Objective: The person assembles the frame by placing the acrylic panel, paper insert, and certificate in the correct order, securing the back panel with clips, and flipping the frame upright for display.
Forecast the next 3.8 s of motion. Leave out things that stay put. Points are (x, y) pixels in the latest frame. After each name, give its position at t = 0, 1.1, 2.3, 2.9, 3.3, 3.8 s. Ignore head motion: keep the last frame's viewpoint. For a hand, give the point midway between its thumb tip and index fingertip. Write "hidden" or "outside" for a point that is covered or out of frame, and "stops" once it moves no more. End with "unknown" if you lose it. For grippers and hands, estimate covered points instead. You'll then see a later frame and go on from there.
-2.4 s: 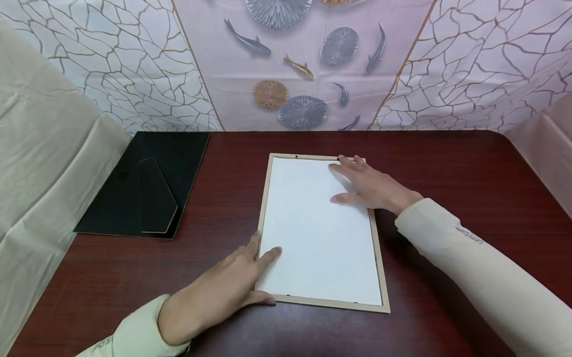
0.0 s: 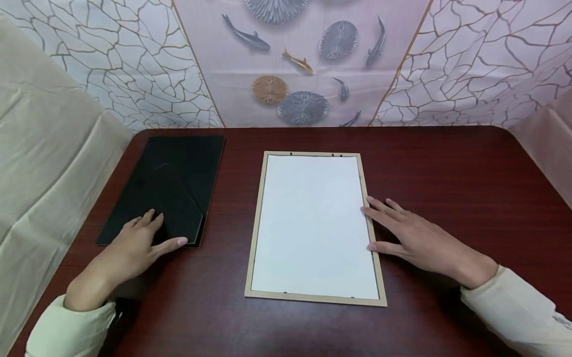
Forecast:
black back panel with stand: (168, 187) (172, 191) (175, 190) (176, 187) (200, 192) (250, 211)
left hand: (179, 226) (154, 215) (145, 222) (146, 220) (168, 225) (211, 242)

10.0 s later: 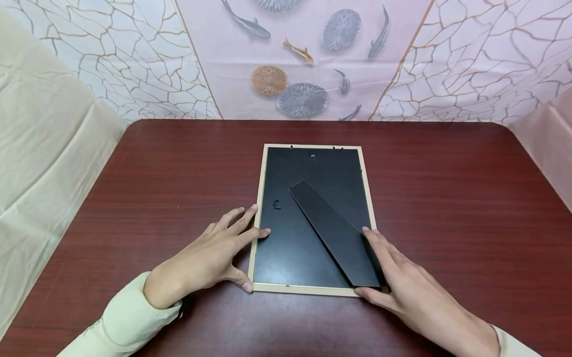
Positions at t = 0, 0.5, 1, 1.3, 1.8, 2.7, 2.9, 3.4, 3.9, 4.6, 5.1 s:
right hand: (364, 256) (364, 258) (361, 254) (358, 255) (366, 258) (375, 262) (374, 264) (376, 267) (374, 266) (379, 203) (364, 178)

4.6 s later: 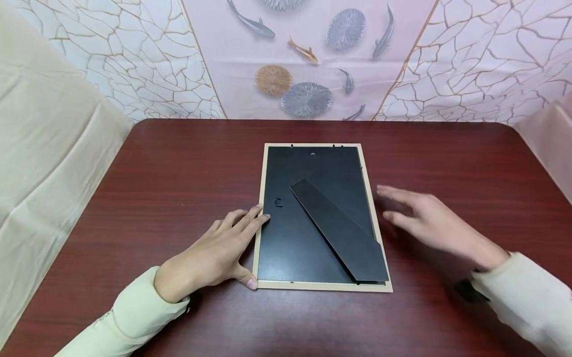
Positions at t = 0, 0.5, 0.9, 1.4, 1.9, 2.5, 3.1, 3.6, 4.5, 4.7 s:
right hand: (383, 202) (368, 177) (365, 177) (363, 179) (361, 180) (352, 147) (342, 147) (342, 148) (342, 154) (340, 155)

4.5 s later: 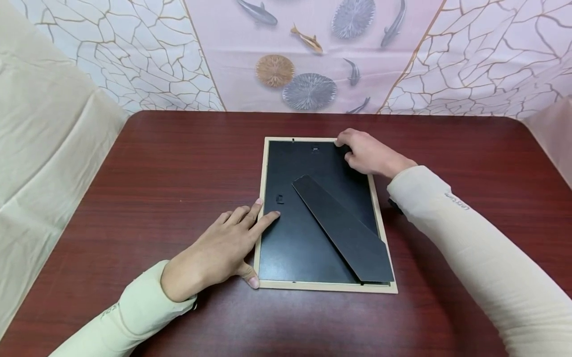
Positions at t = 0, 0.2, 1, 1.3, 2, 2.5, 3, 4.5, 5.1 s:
left hand: (275, 246) (274, 248) (273, 235) stops
right hand: (346, 149) (344, 150) (306, 141) (304, 140) (305, 142) (303, 145) (301, 148) (279, 168) (284, 169)

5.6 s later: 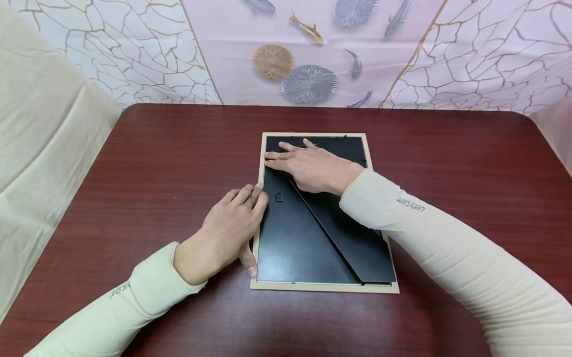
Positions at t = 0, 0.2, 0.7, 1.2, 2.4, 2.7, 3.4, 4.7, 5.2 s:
left hand: (265, 234) (265, 235) (270, 225) (274, 226) (273, 234) (273, 236) (274, 237) (286, 258) (286, 263)
right hand: (286, 166) (287, 167) (288, 192) (286, 239) (280, 250) (282, 251) (285, 251) (337, 140) (333, 143)

